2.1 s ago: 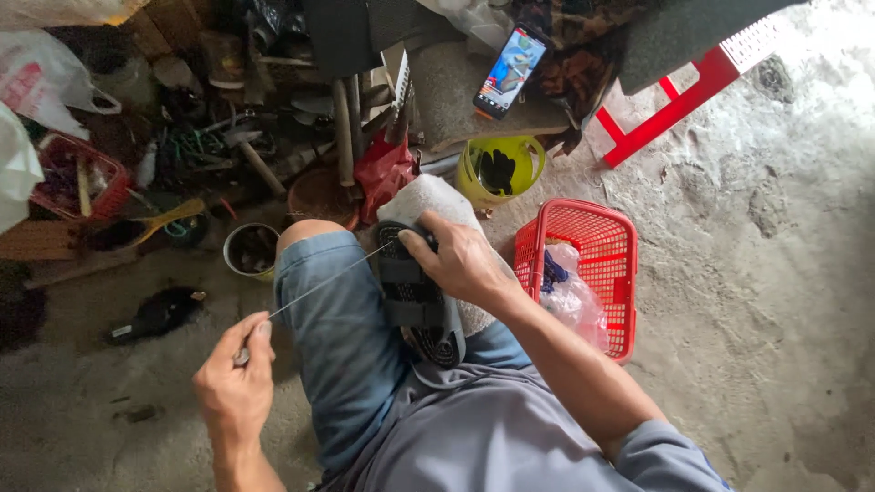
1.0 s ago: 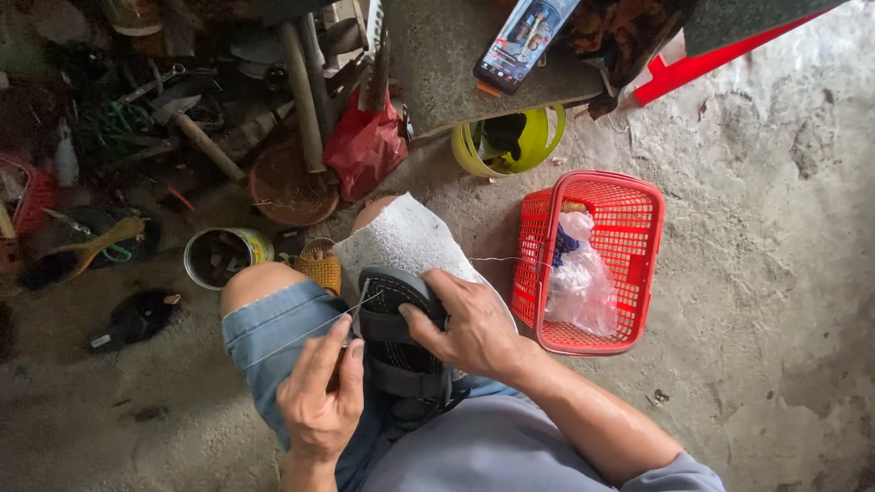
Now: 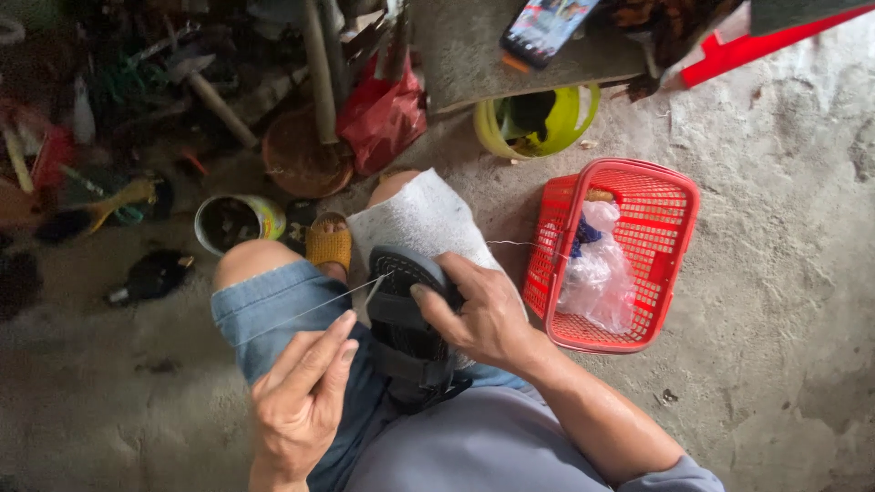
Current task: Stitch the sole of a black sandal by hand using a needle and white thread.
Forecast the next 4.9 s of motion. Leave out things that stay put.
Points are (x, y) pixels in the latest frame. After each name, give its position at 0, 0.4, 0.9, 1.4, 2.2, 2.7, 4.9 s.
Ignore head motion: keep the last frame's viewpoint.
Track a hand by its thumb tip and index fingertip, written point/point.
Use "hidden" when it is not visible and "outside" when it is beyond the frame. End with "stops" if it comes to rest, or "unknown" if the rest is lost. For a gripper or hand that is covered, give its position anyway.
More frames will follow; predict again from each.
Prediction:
black sandal: (412, 323) (407, 320) (408, 316) (406, 318) (399, 365) (388, 350) (386, 348)
stitching awl needle: (361, 306) (353, 316) (359, 304) (360, 303) (360, 319) hidden (275, 370)
white thread: (308, 310) (308, 310) (308, 310) (308, 310) (308, 310) (387, 273) (313, 300)
left hand: (350, 348)/(349, 319) (345, 349)/(342, 321) (351, 336)/(350, 308) (346, 336)/(352, 307) (336, 353)/(357, 316) (302, 356)/(322, 321) (308, 355)/(280, 395)
right hand: (419, 289)/(444, 291) (415, 288)/(438, 298) (411, 286)/(434, 298) (410, 289)/(427, 297) (376, 361)/(398, 338) (417, 295)/(395, 271) (439, 345)/(405, 316)

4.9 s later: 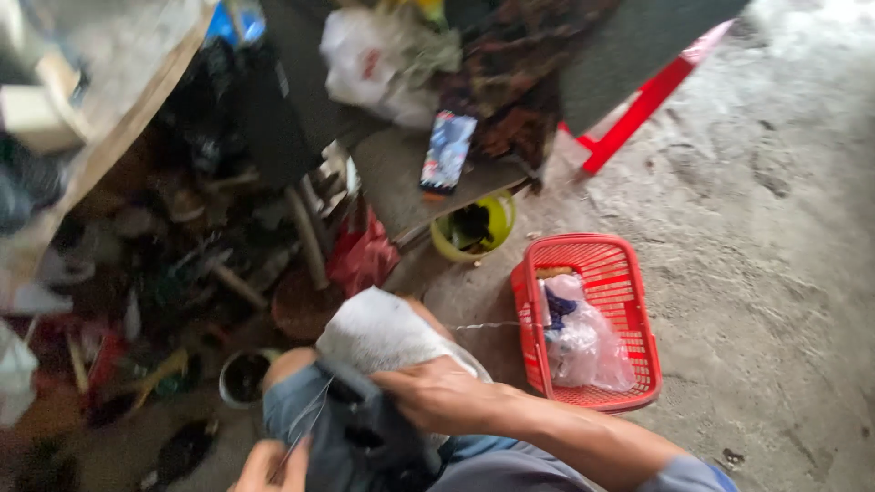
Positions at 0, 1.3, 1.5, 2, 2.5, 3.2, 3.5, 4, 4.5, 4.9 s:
black sandal: (372, 424) (357, 417) (357, 421) (357, 418) (358, 414) (353, 424) (353, 424) (353, 424) (356, 414) (363, 415)
stitching awl needle: (284, 458) (299, 411) (291, 435) (307, 398) outside outside (267, 451) (289, 430) (293, 432) (296, 434)
white thread: (312, 407) (190, 460) (240, 429) (275, 399) (236, 434) (251, 454) (152, 464) (152, 464) (175, 452) (194, 455)
left hand: (309, 441)/(290, 479) (300, 403)/(304, 408) (290, 433)/(294, 459) (293, 400)/(313, 375) outside outside (257, 435)/(250, 423) (288, 416)/(295, 410) (302, 407)/(309, 392) (314, 402)/(318, 389)
right hand: (406, 401)/(376, 386) (336, 402)/(348, 383) (337, 401)/(345, 383) (359, 413)/(356, 381) (335, 405)/(348, 381) (447, 303)/(457, 293) (347, 359)/(325, 346) (323, 367)/(341, 363) (320, 405)/(319, 368) (347, 407)/(356, 373)

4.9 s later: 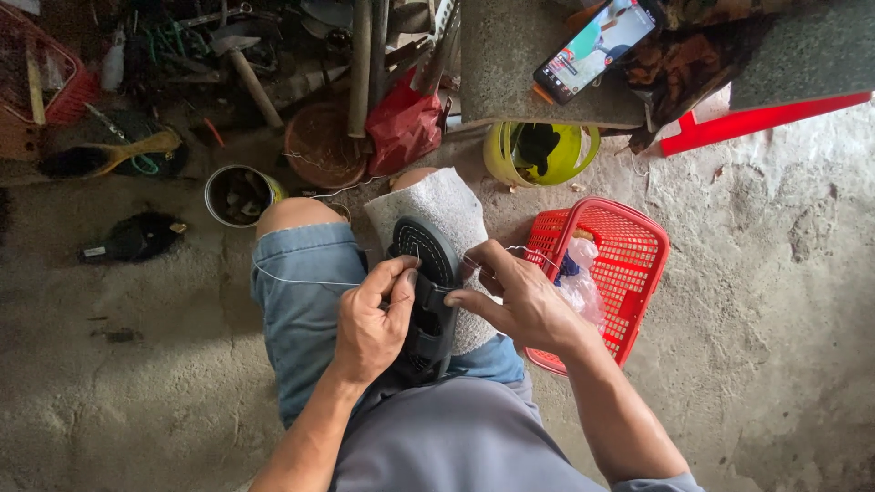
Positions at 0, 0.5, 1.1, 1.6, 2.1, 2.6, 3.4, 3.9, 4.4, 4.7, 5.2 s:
black sandal: (425, 301) (425, 301) (428, 294) (429, 296) (432, 298) (432, 298) (432, 297) (425, 300) (425, 323) (402, 333) (405, 334)
stitching awl needle: (385, 298) (388, 302) (331, 302) (395, 285) (406, 274) (410, 270) (411, 268) (412, 265) hidden hidden hidden
white thread: (308, 282) (309, 284) (352, 272) (326, 291) (326, 291) (326, 291) (326, 291) (326, 291) (326, 291) (450, 265) (573, 267)
left hand: (410, 273)/(418, 262) (411, 272)/(418, 265) (342, 319)/(332, 280) (377, 321)/(385, 291) (390, 307)/(398, 278) (392, 301)/(403, 273) (388, 301)/(403, 272) (382, 308)/(410, 265) (380, 299)/(409, 272) (345, 319)/(352, 299) (362, 293)/(359, 296)
right hand: (452, 296)/(463, 265) (451, 293)/(459, 260) (457, 275)/(476, 284) (456, 274)/(475, 284) (458, 274)/(462, 277) (456, 275)/(460, 277) (457, 274)/(468, 283) (442, 293)/(446, 259) (419, 316)/(439, 276) (496, 240)/(514, 210) (472, 324)/(448, 330)

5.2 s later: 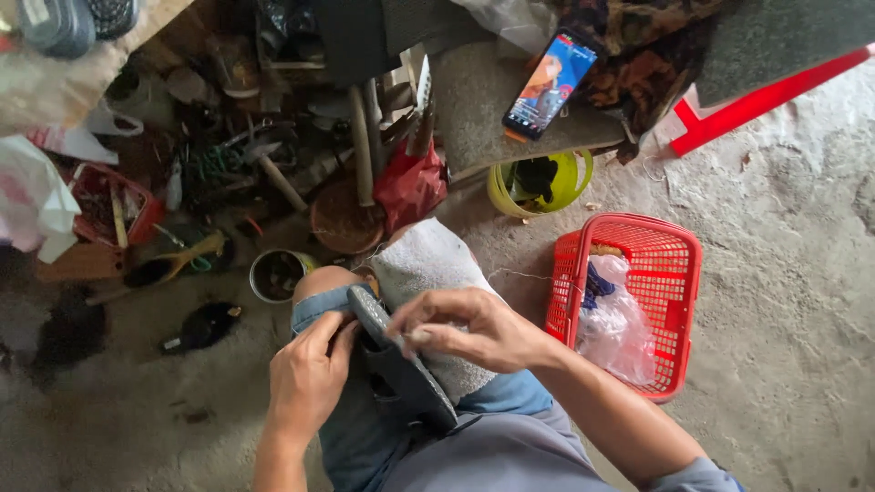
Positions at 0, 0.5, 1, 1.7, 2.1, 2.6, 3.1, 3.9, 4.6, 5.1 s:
black sandal: (399, 361) (404, 365) (404, 366) (392, 349) (361, 355) (380, 352) (379, 353) (390, 349) (385, 349) (377, 346)
stitching awl needle: hidden hidden hidden (307, 354) (304, 338) (338, 346) (332, 314) (235, 406) (170, 436) (326, 338)
white thread: (509, 272) (516, 286) (525, 284) (336, 325) (325, 310) (344, 322) (319, 309) (297, 344) (289, 355) (330, 315)
left hand: (355, 329)/(354, 333) (361, 325)/(358, 331) (364, 326)/(355, 328) (325, 352)/(287, 383) (315, 333)/(316, 325) (349, 356)/(355, 361) (320, 309)/(321, 305) (274, 405)/(263, 424) (181, 430)/(168, 414) (312, 335)/(323, 328)
right hand: (415, 334)/(405, 344) (397, 302)/(382, 290) (427, 314)/(362, 291) (413, 348)/(391, 328) (420, 306)/(411, 297) (374, 307)/(388, 293) (373, 308)/(384, 296) (378, 308)/(396, 296) (469, 258)/(468, 235) (379, 312)/(347, 290)

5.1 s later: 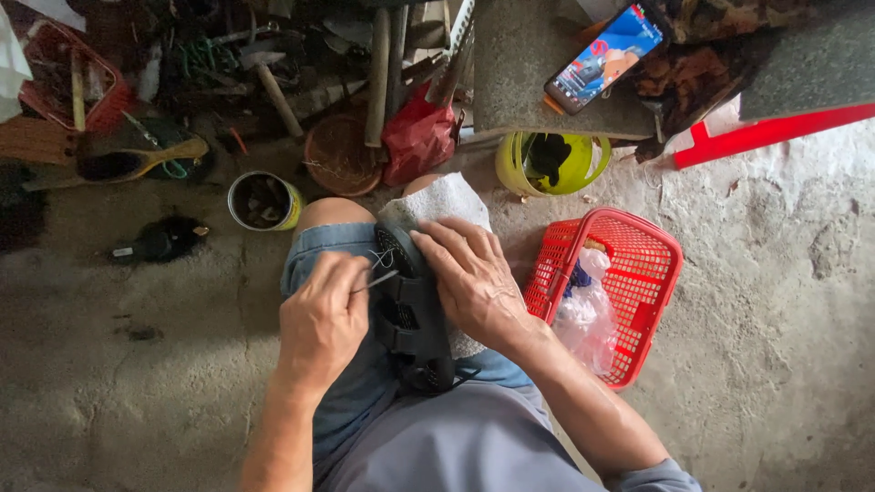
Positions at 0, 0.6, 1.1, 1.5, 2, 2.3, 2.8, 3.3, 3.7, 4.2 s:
black sandal: (413, 301) (420, 304) (429, 295) (424, 291) (429, 290) (430, 291) (433, 294) (428, 293) (420, 295) (399, 306)
stitching awl needle: (373, 283) (382, 299) (395, 302) (392, 296) (404, 294) (408, 290) (404, 251) (409, 252) (406, 253) hidden
white thread: (381, 260) (324, 289) (326, 288) (316, 281) (312, 286) (308, 284) (322, 278) stops
left hand: (359, 278)/(371, 272) (393, 285)/(404, 278) (407, 273)/(415, 267) (407, 267)/(413, 261) (411, 263)/(418, 255) (407, 269)/(415, 260) (386, 287)/(404, 259) (385, 287)/(411, 256) (377, 287)/(405, 250) (351, 280)/(375, 253)
right hand: (438, 267)/(412, 237) (448, 275)/(429, 265) (503, 255)/(489, 249) (581, 262)/(562, 276) (445, 281)/(462, 288) (439, 278)/(445, 264) (448, 267)/(453, 270) (444, 266)/(451, 269) (425, 270)/(448, 278) (401, 292)/(413, 261)

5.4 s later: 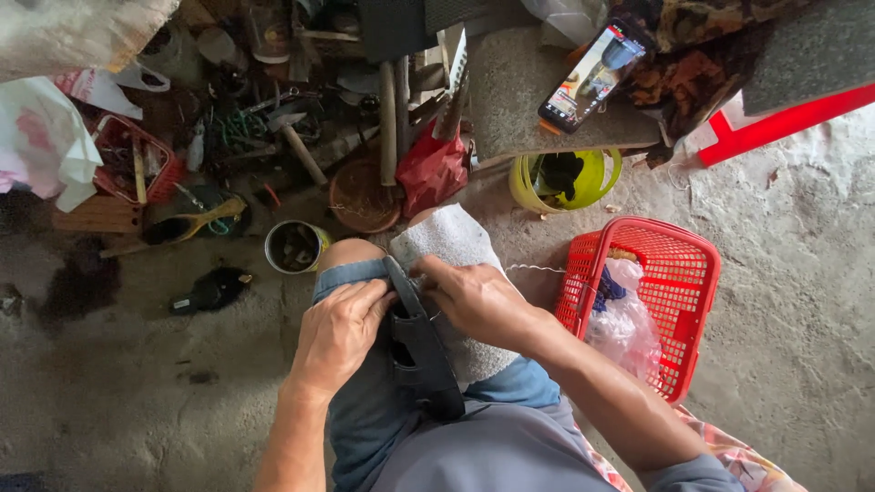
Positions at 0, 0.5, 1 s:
white thread: (526, 268) (530, 270) (366, 298)
left hand: (394, 296)/(381, 310) (397, 294)/(369, 298) (362, 324)/(335, 333)
right hand: (428, 294)/(422, 279) (436, 289)/(396, 268) (453, 318)/(450, 320)

